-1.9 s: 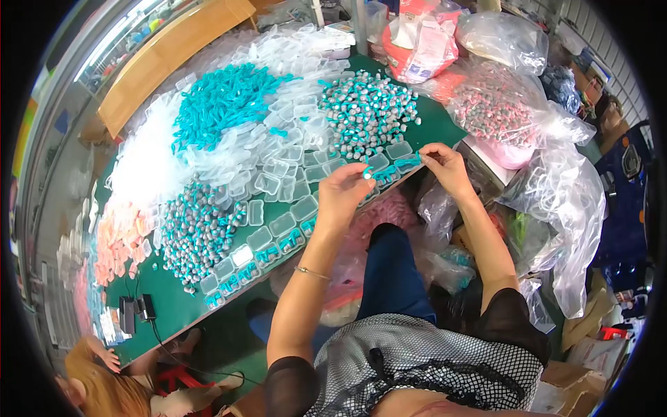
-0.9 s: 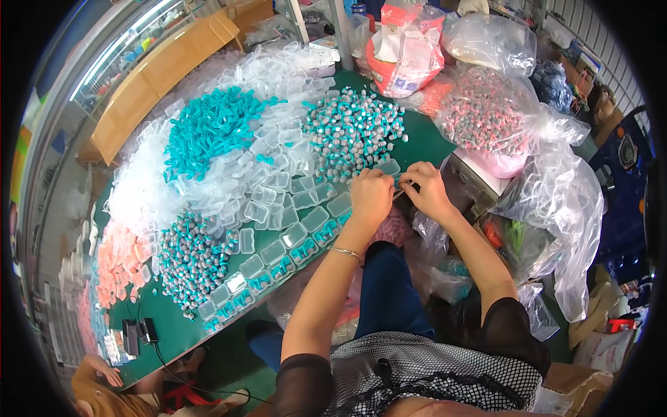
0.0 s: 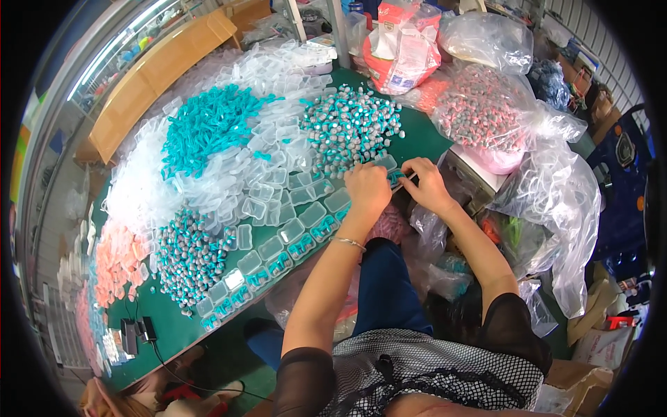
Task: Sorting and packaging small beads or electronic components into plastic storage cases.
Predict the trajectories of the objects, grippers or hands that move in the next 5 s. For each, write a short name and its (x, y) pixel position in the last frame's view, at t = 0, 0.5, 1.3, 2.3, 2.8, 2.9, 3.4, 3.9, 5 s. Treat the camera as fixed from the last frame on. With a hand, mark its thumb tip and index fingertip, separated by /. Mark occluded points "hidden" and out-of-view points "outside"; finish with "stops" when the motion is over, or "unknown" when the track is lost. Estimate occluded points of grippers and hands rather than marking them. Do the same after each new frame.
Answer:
clear plastic case with teal parts: (391, 171) (392, 171) (398, 176) (390, 217) hidden hidden hidden hidden hidden
left hand: (385, 182)/(382, 178) (390, 189)/(384, 176) (387, 184)/(384, 159) (384, 227)/(377, 218) (332, 287)/(326, 282) (325, 279)/(318, 272) (357, 268)/(355, 259) (371, 203)/(360, 191) (372, 204)/(359, 173)
right hand: (402, 180)/(404, 173) (406, 179)/(404, 171) (396, 165)/(397, 156) (392, 222)/(387, 210) (367, 291)/(358, 279) (369, 289)/(361, 280) (409, 181)/(405, 175) (370, 175)/(373, 171) (381, 176)/(375, 168)

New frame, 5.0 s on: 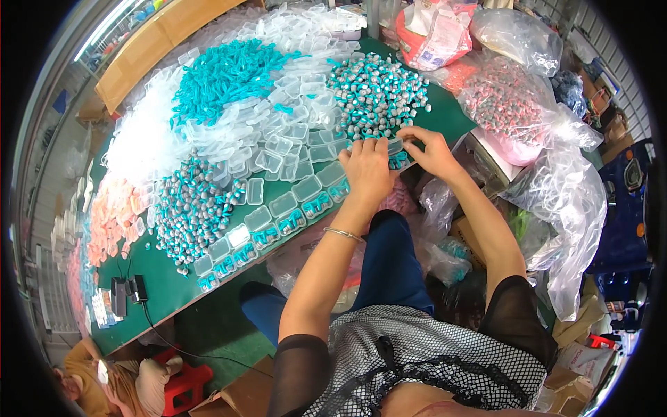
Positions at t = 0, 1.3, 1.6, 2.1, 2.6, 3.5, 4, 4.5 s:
clear plastic case with teal parts: (396, 155) (403, 156) (404, 160) (353, 242) hidden hidden hidden hidden
left hand: (392, 172)/(384, 139) (395, 167)/(394, 152) (399, 167)/(395, 157) (352, 249)/(345, 240) (375, 232)/(371, 214) (372, 184)/(365, 165) (372, 184)/(364, 170) (370, 178)/(362, 149)
right hand: (405, 145)/(400, 136) (416, 163)/(409, 146) (407, 169)/(404, 152) (398, 193)/(394, 185) (394, 158)/(391, 153) (387, 164)/(384, 159) (383, 164)/(379, 147) (383, 170)/(379, 147)

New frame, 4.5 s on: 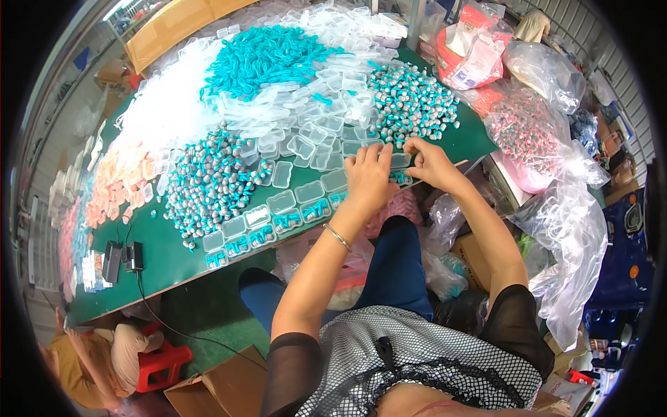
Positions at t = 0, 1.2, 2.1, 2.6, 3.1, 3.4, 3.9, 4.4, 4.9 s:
clear plastic case with teal parts: (400, 169) (403, 172) (408, 171) (408, 173) (402, 173) (401, 172) (408, 180) (390, 192) (393, 193)
left hand: (394, 181)/(392, 152) (395, 185)/(396, 162) (398, 184)/(399, 163) (397, 186)/(399, 168) (394, 184)/(395, 168) (393, 181)/(394, 167) (402, 188)/(400, 175) (387, 207)/(381, 179) (386, 210)/(382, 178)
right hand: (407, 176)/(407, 154) (414, 186)/(411, 174) (410, 174)/(419, 160) (409, 175)/(414, 166) (407, 175)/(412, 167) (407, 180)/(408, 165) (412, 186)/(412, 172) (397, 205)/(401, 178) (404, 205)/(404, 193)

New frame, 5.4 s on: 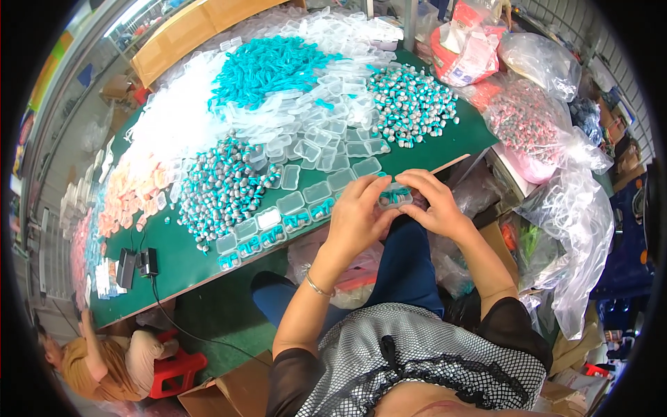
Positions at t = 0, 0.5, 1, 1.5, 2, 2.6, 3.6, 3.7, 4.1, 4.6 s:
clear plastic case with teal parts: (395, 196) (384, 202) (379, 209) (371, 216) (366, 213) (368, 213) (365, 217) (365, 221) (361, 230) (366, 238)
left hand: (392, 210)/(386, 177) (372, 201)/(373, 193) (369, 210)/(373, 201) (376, 231)/(365, 197) (372, 229)/(358, 197) (372, 229)/(359, 199) (367, 229)/(355, 203) (367, 231)/(357, 209) (364, 238)/(356, 221) (370, 247)/(362, 230)
right hand: (402, 209)/(399, 177) (392, 216)/(389, 184) (388, 223)/(380, 191) (381, 229)/(373, 200) (386, 220)/(380, 203) (389, 216)/(383, 207) (378, 224)/(368, 201) (378, 228)/(368, 209) (370, 237)/(363, 217) (372, 245)/(368, 225)

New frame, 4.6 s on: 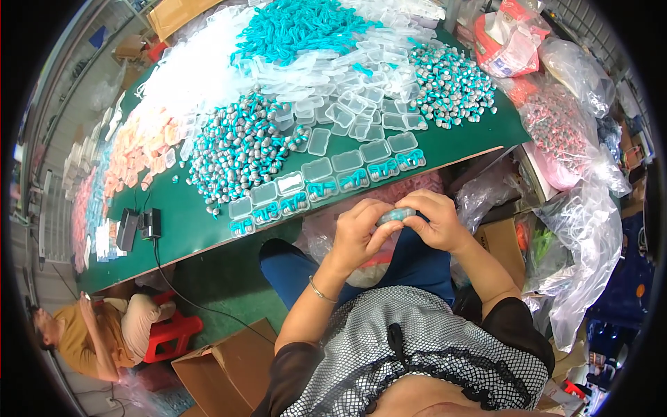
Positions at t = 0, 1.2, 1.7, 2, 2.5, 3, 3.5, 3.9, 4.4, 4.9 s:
clear plastic case with teal parts: (396, 216) (453, 140) (458, 142) (456, 140) hidden hidden hidden hidden (482, 157) (426, 187)
left hand: (400, 226)/(393, 207) (448, 153)/(447, 131) (451, 147)/(449, 132) (445, 142)/(447, 138) (456, 139)/(453, 138) (460, 142)/(456, 137) (459, 149)/(452, 139) (461, 147)/(455, 140) (476, 171)/(469, 161) (423, 197)/(420, 174)
right hand: (401, 225)/(399, 203) (455, 155)/(460, 131) (461, 160)/(461, 145) (461, 156)/(460, 142) (470, 150)/(466, 136) (471, 148)/(469, 134) (471, 146)/(472, 127) (470, 144)/(469, 129) (484, 159)/(483, 147) (430, 193)/(429, 172)

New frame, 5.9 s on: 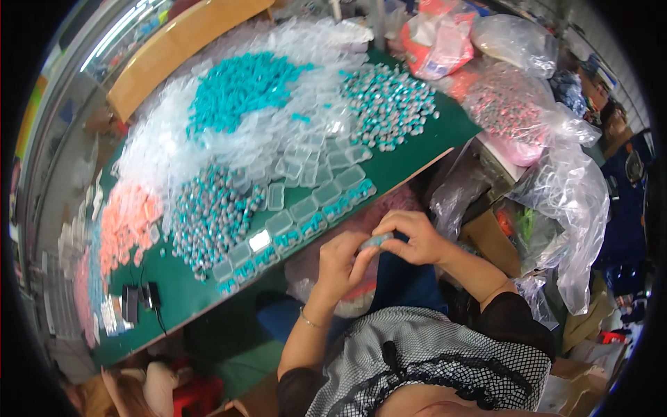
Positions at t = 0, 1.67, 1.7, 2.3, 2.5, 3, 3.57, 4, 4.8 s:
clear plastic case with teal parts: (355, 185) (361, 182) (361, 182) (367, 189) (370, 188) (370, 189) (372, 188) (377, 218) hidden
left hand: (374, 246)/(369, 241) (367, 205)/(357, 184) (367, 205)/(358, 185) (370, 206)/(358, 169) (371, 206)/(363, 174) (370, 204)/(364, 175) (371, 198)/(366, 183) (378, 229)/(374, 213) (359, 248)/(350, 230)
right hand: (381, 245)/(378, 234) (366, 170)/(364, 163) (365, 170)/(363, 163) (380, 178)/(376, 171) (391, 181)/(384, 173) (391, 196)/(380, 185) (381, 194)/(373, 177) (385, 220)/(381, 206) (368, 186)/(365, 182)

